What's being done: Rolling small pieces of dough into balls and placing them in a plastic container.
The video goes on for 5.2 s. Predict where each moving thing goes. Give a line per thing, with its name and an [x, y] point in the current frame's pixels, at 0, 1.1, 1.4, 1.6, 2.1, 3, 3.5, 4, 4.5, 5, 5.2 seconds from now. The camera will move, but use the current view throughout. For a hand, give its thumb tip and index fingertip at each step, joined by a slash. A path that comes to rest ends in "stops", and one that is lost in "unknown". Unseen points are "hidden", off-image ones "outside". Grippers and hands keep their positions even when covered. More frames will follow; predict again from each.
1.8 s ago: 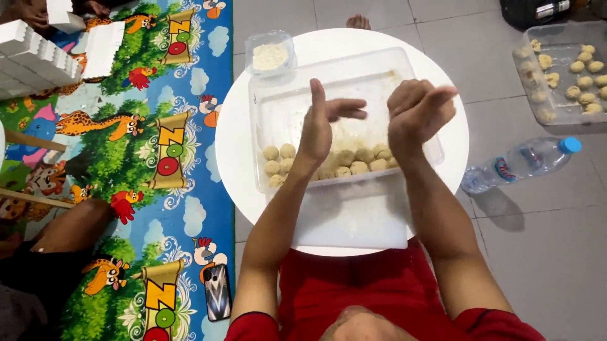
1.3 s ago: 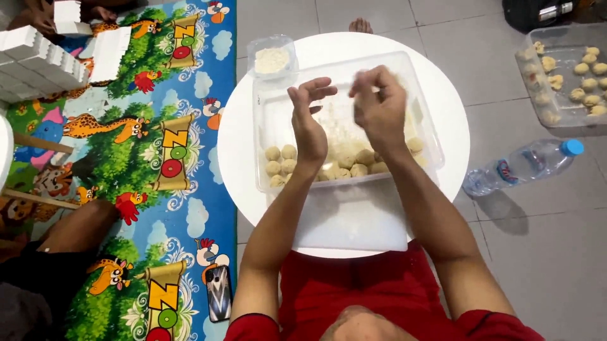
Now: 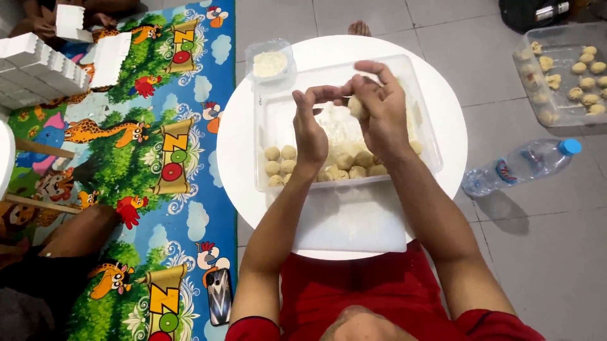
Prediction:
pale yellow dough ball: [358, 107] hidden hidden hidden hidden hidden [296, 120] [315, 116] [333, 112] [351, 107] [363, 107]
left hand: [295, 95]/[338, 95] [297, 94]/[342, 96] [295, 94]/[341, 94] [293, 95]/[340, 94] [297, 95]/[344, 96] [370, 121]/[363, 94] [274, 107]/[311, 126] [309, 94]/[342, 112] [312, 95]/[356, 110] [324, 100]/[320, 103] [328, 102]/[326, 106]
right hand: [355, 77]/[355, 67] [420, 63]/[391, 113] [414, 74]/[382, 125] [383, 76]/[372, 122] [399, 76]/[378, 125] [405, 69]/[353, 56] [382, 68]/[334, 91] [341, 140]/[317, 93] [441, 156]/[382, 147] [329, 105]/[332, 99] [376, 75]/[348, 107]

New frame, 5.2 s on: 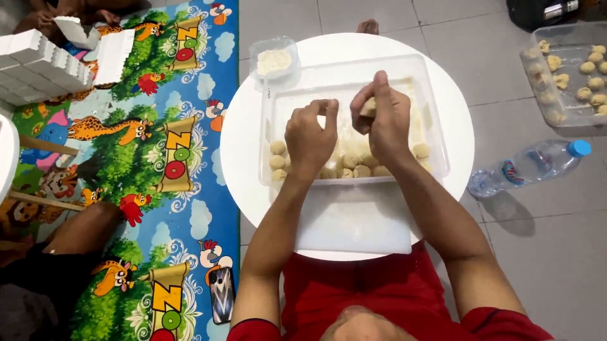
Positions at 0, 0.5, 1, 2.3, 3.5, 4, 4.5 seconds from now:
pale yellow dough ball: [369, 107] [357, 114] [346, 121] hidden hidden hidden hidden
left hand: [333, 101]/[330, 105] [339, 106]/[334, 111] [340, 118]/[332, 115] [341, 104]/[334, 109] [330, 101]/[341, 103] [338, 107]/[349, 111] [335, 107]/[339, 137]
right hand: [383, 74]/[354, 107] [356, 89]/[341, 129] [350, 104]/[329, 106] [379, 91]/[370, 138] [332, 125]/[334, 104] [333, 123]/[349, 128] [336, 138]/[351, 135]

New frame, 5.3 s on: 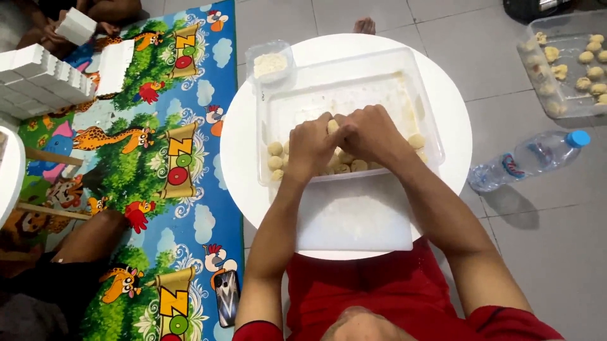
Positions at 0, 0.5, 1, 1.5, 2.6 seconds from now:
pale yellow dough ball: [333, 127] [342, 135] [334, 124] [322, 121] [319, 110]
left hand: [353, 123]/[331, 139] [359, 130]/[344, 154] [353, 118]/[344, 132] [334, 107]/[338, 116] [324, 108]/[328, 104]
right hand: [331, 122]/[356, 138] [350, 153]/[365, 152] [342, 155]/[352, 124] [343, 143]/[346, 115] [343, 140]/[345, 122]

